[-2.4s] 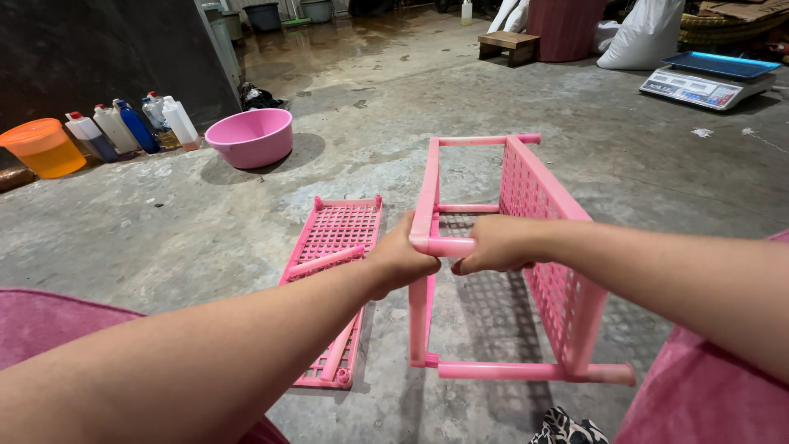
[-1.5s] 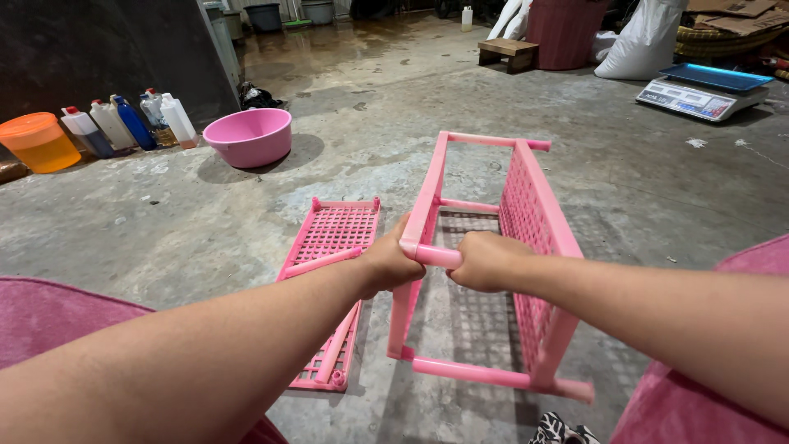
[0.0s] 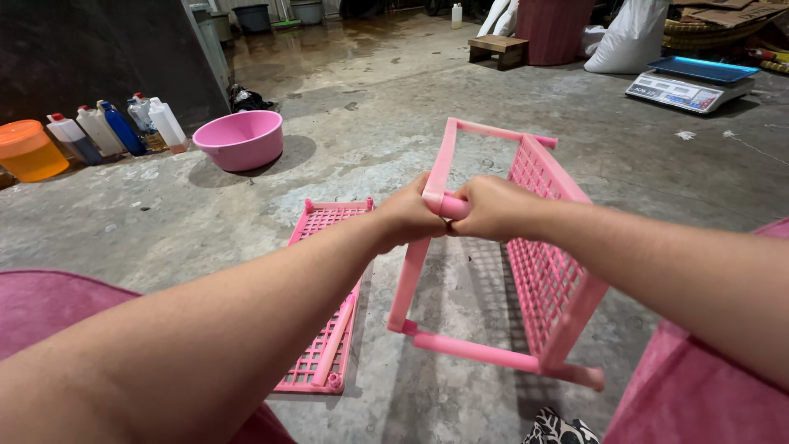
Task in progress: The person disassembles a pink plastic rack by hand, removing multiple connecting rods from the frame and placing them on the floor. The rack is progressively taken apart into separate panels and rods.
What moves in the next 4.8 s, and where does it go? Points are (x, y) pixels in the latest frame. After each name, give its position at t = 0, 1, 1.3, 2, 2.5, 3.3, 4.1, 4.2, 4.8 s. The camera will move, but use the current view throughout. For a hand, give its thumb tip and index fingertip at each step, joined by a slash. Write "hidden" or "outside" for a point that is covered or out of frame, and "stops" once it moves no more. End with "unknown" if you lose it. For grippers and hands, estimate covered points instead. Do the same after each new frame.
pink lattice shelf panel: (428, 216) (432, 229) (425, 227) (422, 233) (429, 245) (428, 238) (441, 240) stops
short pink rack foot: (546, 142) (541, 141) (545, 143) (546, 145) (525, 147) (532, 140) stops
left hand: (450, 230)/(450, 184) (445, 257)/(440, 194) (441, 243)/(444, 196) (435, 247)/(441, 198) (448, 240)/(448, 195) (446, 239)/(443, 234) (459, 275)/(475, 251) (454, 277)/(472, 257) (459, 279)/(461, 260)
right hand: (451, 232)/(463, 229) (435, 236)/(445, 230) (428, 229)/(444, 221) (436, 237)/(450, 240) (477, 236)/(489, 227) (466, 241)/(483, 232) (467, 268)/(489, 266) (463, 265)/(489, 267) (464, 265)/(483, 263)

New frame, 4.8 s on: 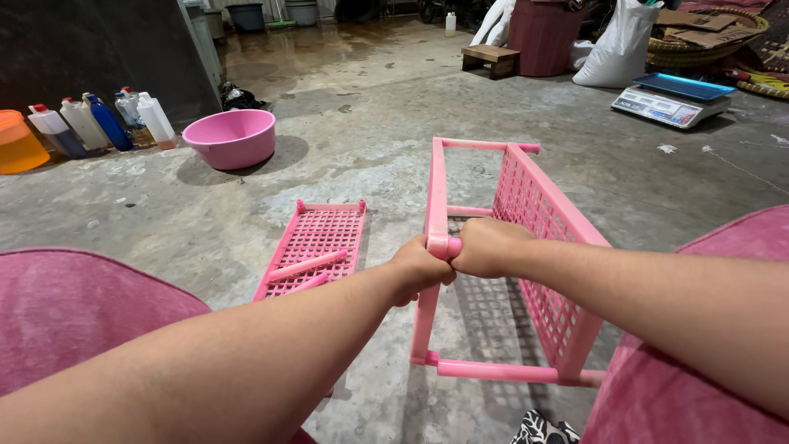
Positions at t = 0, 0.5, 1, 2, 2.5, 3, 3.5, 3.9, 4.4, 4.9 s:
pink plastic rack with rods: (539, 241) (543, 241) (543, 238) (543, 249) (538, 246) (542, 241) (543, 210) (548, 186) (562, 125) (553, 165)
pink lattice shelf panel: (435, 244) (437, 251) (431, 247) (431, 254) (410, 244) (425, 241) (424, 206) (419, 182) (421, 135) (409, 149)
left hand: (453, 279)/(455, 260) (457, 288)/(448, 258) (445, 291)/(454, 262) (448, 294)/(459, 275) (403, 285)/(408, 273) (435, 272)/(437, 262) (436, 144)/(428, 159) (421, 102)/(415, 131) (395, 200)/(404, 173) (432, 208)/(404, 196)
right hand: (458, 265)/(477, 263) (471, 289)/(486, 275) (463, 272)/(471, 271) (463, 292)/(481, 274) (469, 272)/(492, 276) (463, 296)/(467, 277) (491, 328)/(488, 289) (510, 322)/(523, 317) (496, 211)/(510, 193) (498, 103)/(506, 70)

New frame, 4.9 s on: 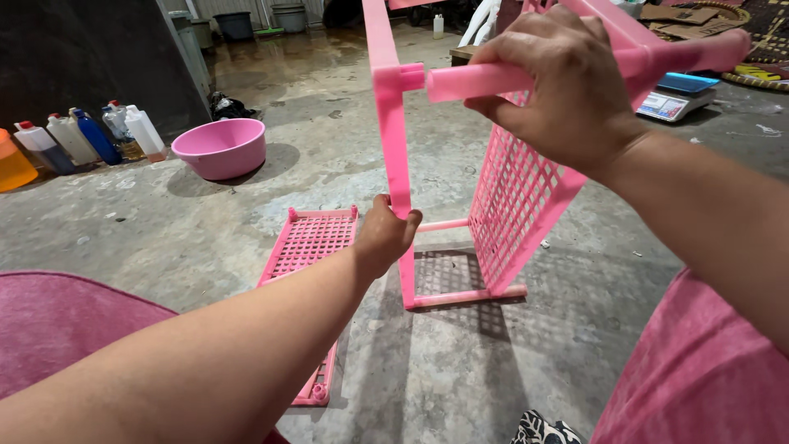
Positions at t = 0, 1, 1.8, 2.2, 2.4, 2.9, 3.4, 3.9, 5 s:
pink plastic rack with rods: (536, 166) (492, 203) (512, 253) (523, 258) (523, 245) (531, 249) (523, 243) (520, 237) (537, 207)
pink lattice shelf panel: (394, 154) (385, 234) (416, 264) (421, 266) (418, 253) (421, 250) (411, 245) (408, 240) (404, 205)
short pink rack foot: hidden hidden (570, 401) (565, 410) (570, 389) (582, 378) (566, 379) (550, 382) hidden
left hand: (419, 212)/(391, 201) (405, 173)/(395, 190) (431, 263)/(427, 258) (441, 316)/(433, 301) (424, 280)/(427, 257) (436, 284)/(423, 244) (418, 283)/(427, 245) (406, 279)/(413, 245) (430, 178)/(420, 171)
right hand: (476, 107)/(482, 73) (496, 426)/(476, 406) (438, 392)/(456, 389) (419, 341)/(431, 344) (421, 294)/(424, 294) (451, 287)/(475, 278) (437, 267)/(460, 264) (438, 260)/(450, 259) (444, 326)/(467, 320)

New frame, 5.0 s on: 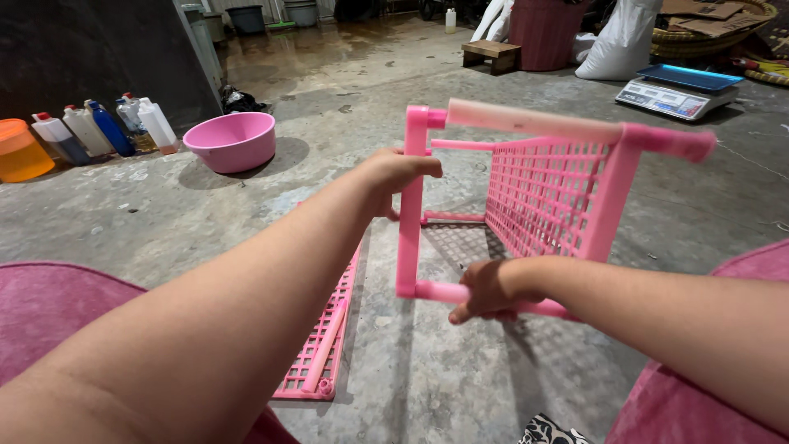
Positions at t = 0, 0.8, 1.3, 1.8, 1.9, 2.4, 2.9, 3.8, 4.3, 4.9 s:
pink plastic rack with rods: (549, 203) (546, 182) (545, 186) (541, 185) (545, 186) (544, 196) (540, 203) (525, 212) (523, 204) (520, 188)
pink lattice shelf panel: (413, 200) (415, 173) (406, 172) (401, 175) (406, 175) (341, 191) (283, 213) (209, 269) (225, 270) (262, 218)
left hand: (440, 172)/(430, 165) (423, 226)/(414, 189) (418, 240)/(415, 204) (410, 241)/(406, 198) (411, 239)/(409, 196) (347, 232)/(334, 202) (286, 230)/(287, 231) (201, 303)/(199, 305) (176, 318)/(174, 329) (379, 235)/(389, 217)
right hand: (451, 322)/(474, 316) (451, 273)/(471, 268) (449, 296)/(475, 290) (446, 282)/(465, 276) (453, 296)/(470, 292) (457, 315)/(483, 305) (454, 327)/(485, 315) (448, 335)/(477, 327) (444, 338)/(469, 328) (437, 316)/(463, 306)

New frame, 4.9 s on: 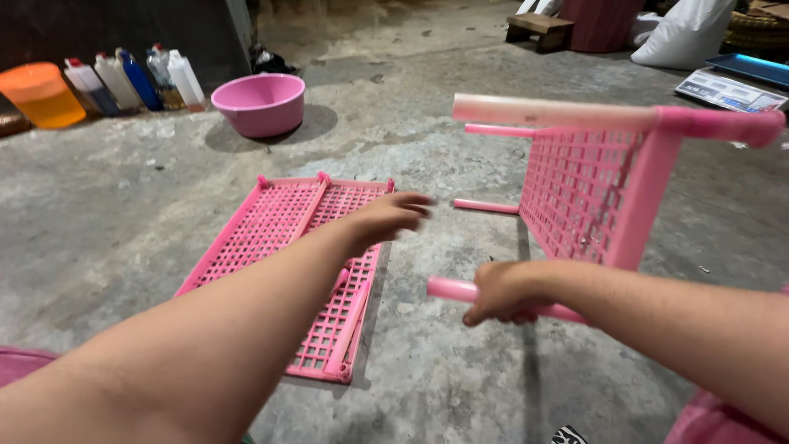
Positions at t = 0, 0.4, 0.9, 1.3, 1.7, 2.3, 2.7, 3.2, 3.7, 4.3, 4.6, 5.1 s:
pink plastic rack with rods: (586, 197) (617, 147) (568, 137) (570, 125) (581, 138) (546, 153) (557, 160) (545, 154) (539, 148) (544, 147) (537, 143) (535, 139)
short pink rack foot: hidden hidden hidden (585, 201) (590, 233) (558, 256) (563, 265) (551, 252) (547, 244) (548, 243) (547, 238) (551, 232)
left hand: (415, 227)/(426, 207) (500, 257)/(506, 238) (464, 209)/(453, 191) (520, 232)/(491, 212) (557, 261)/(513, 237) (548, 280)/(493, 265) (548, 287)/(502, 265) (542, 276)/(500, 258) (542, 274)/(508, 256) (534, 268)/(500, 251) (536, 264)/(508, 249) (538, 256)/(498, 243)
right hand: (469, 323)/(499, 317) (521, 264)/(507, 231) (549, 203)/(596, 131) (558, 238)/(572, 212) (566, 271)/(603, 265) (558, 269)/(568, 268) (555, 296)/(569, 291) (545, 266)/(562, 270) (542, 260)/(553, 261) (543, 262)/(557, 264) (539, 252)/(552, 252) (545, 241)/(555, 243)

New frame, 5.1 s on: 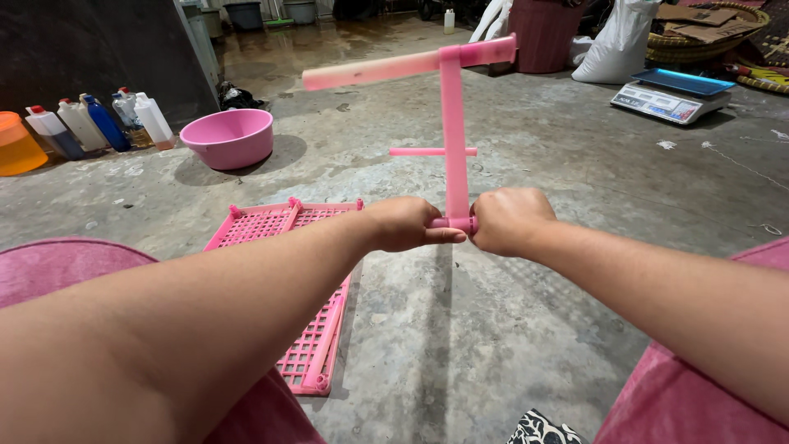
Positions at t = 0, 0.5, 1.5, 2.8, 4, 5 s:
pink plastic rack with rods: (454, 148) (460, 144) (466, 132) (465, 158) (461, 137) (471, 153)
short pink rack foot: (482, 224) (486, 224) (462, 183) (301, 213) hidden hidden
left hand: (465, 243)/(438, 239) (463, 242)/(437, 235) (461, 221)/(452, 167) (309, 217)/(313, 211) (452, 237)/(426, 233) (475, 261)/(447, 253)
right hand: (478, 233)/(487, 234) (478, 246)/(495, 245) (442, 204)/(452, 196) (459, 190)/(471, 205) (452, 166)/(454, 171) (469, 166)/(463, 186)

